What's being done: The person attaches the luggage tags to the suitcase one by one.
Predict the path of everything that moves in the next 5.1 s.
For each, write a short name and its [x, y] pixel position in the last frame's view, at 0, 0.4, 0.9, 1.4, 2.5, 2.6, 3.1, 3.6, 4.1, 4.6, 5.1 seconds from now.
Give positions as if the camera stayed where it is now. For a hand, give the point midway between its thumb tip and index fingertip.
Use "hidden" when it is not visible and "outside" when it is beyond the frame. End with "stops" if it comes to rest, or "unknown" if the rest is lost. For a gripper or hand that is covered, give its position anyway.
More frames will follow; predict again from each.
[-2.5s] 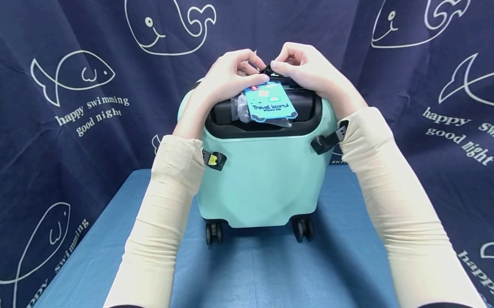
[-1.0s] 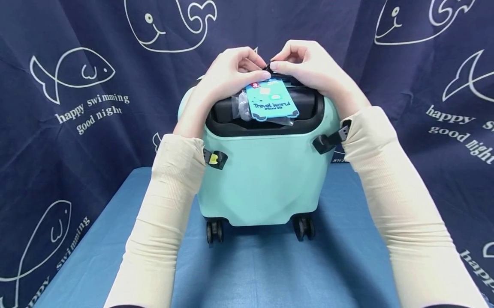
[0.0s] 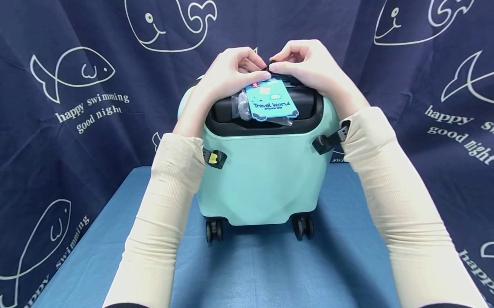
right hand: [275, 64] [276, 63] [276, 64] [274, 65] [273, 60] [274, 60] [271, 56] [267, 51] [266, 61] stops

